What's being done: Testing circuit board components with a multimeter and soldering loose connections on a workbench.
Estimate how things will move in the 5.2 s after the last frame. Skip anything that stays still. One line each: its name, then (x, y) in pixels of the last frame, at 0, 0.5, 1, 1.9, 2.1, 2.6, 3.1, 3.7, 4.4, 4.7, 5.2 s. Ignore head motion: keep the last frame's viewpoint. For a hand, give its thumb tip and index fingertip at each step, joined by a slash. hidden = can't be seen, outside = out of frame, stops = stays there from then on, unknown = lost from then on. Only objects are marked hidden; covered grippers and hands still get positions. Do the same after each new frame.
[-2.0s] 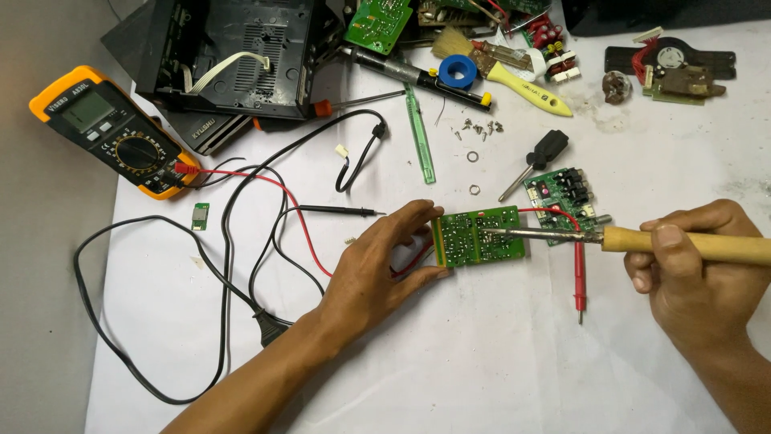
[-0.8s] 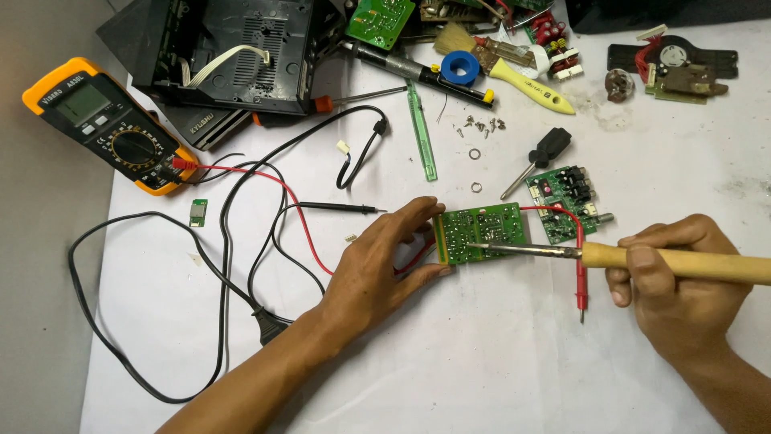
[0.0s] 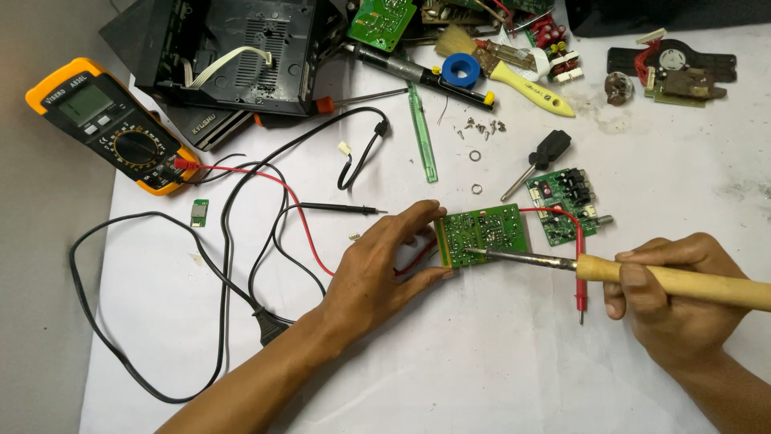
wooden-handled soldering iron: (601, 269) (599, 268) (598, 269) (597, 270) (596, 272) (595, 278) (594, 284) stops
right hand: (625, 255)/(625, 267) (621, 254)/(620, 264) (620, 255)/(618, 267) (620, 260)/(625, 266) (621, 264)/(629, 268) (622, 274)/(629, 274) (621, 282)/(622, 272) (615, 289)/(618, 275) (618, 284)/(623, 275) stops

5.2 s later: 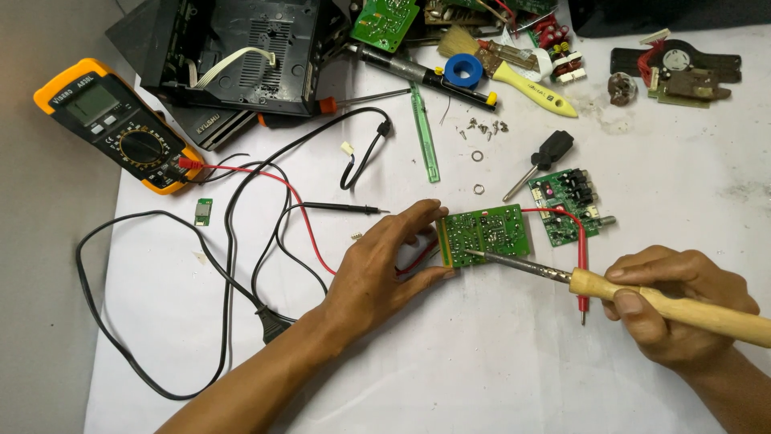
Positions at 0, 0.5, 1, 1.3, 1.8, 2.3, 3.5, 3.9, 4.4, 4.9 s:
wooden-handled soldering iron: (594, 286) (595, 286) (600, 282) (611, 264) (617, 248) (616, 261) (607, 263) (602, 265) (599, 269) (597, 275)
right hand: (620, 284)/(625, 276) (621, 284)/(627, 273) (630, 280)/(630, 274) (651, 278)/(638, 253) (635, 255)/(648, 243) (635, 253)/(651, 256) (624, 256)/(637, 256) (617, 257)/(631, 259) (614, 266)/(636, 261) (611, 275)/(636, 268)

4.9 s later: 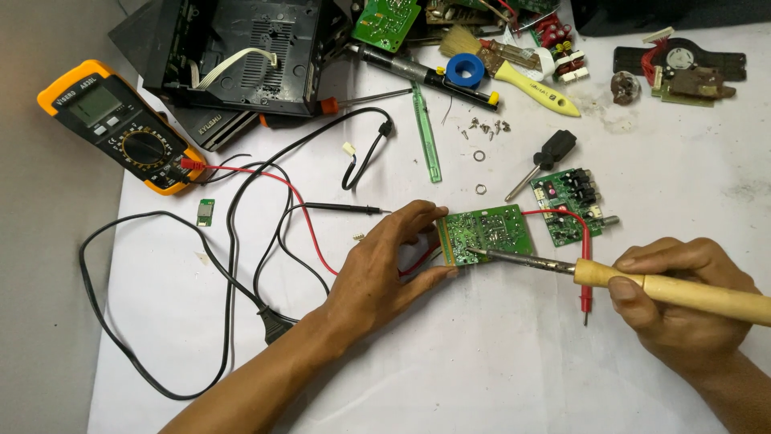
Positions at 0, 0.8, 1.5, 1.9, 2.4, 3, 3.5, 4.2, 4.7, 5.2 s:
wooden-handled soldering iron: (600, 275) (596, 290) stops
right hand: (614, 275)/(639, 268) (605, 297)/(618, 281) (608, 297)/(615, 285) (607, 293)/(623, 283) (609, 294)/(625, 284) (611, 292)/(629, 284) (610, 293)/(626, 281) stops

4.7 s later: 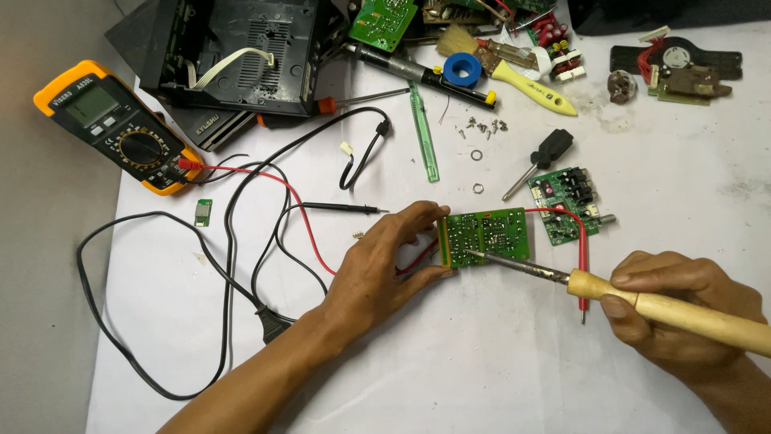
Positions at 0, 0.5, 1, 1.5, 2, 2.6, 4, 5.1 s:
wooden-handled soldering iron: (593, 287) (594, 290) (589, 291) (588, 296) (587, 296) (590, 294) hidden (642, 235)
left hand: (451, 273)/(438, 212) (451, 273)/(439, 212) (451, 274)/(437, 212) (451, 273)/(437, 211) (451, 273)/(437, 212) (450, 272)/(435, 210) (447, 271)/(425, 202) (453, 272)/(429, 203)
right hand: (605, 292)/(620, 282) (605, 295)/(618, 281) (600, 299)/(613, 284) (601, 314)/(605, 287) stops

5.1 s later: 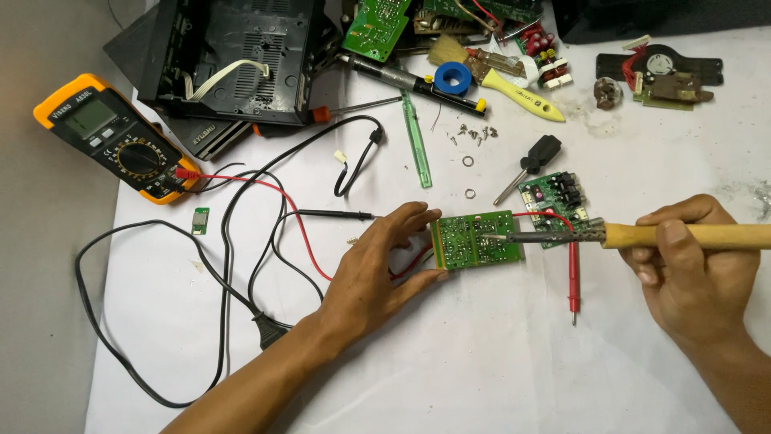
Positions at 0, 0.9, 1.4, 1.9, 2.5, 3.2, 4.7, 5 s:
wooden-handled soldering iron: (629, 236) (642, 229) (640, 233) (635, 234) (635, 234) (628, 235) (642, 208) (664, 206)
right hand: (666, 215)/(654, 230) (687, 216)/(675, 222) (685, 219)/(672, 224) (680, 225)/(669, 226) (679, 224)/(667, 227) (664, 225)/(654, 226) (692, 211)/(670, 205) (722, 192)/(696, 201)

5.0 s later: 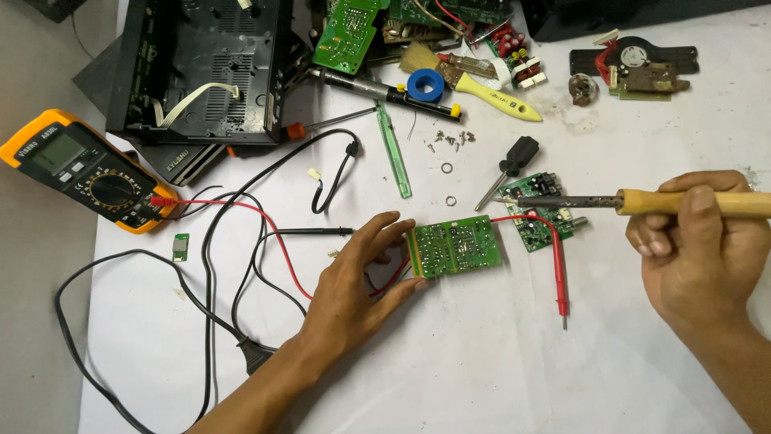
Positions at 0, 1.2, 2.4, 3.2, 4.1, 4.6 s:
wooden-handled soldering iron: (643, 203) (682, 207) (680, 198) (651, 229) (652, 243) (651, 253)
right hand: (698, 186)/(676, 196) (744, 190)/(719, 204) (734, 185)/(722, 189) (694, 212)/(678, 229) (695, 224)/(693, 236) (695, 238)/(693, 243)

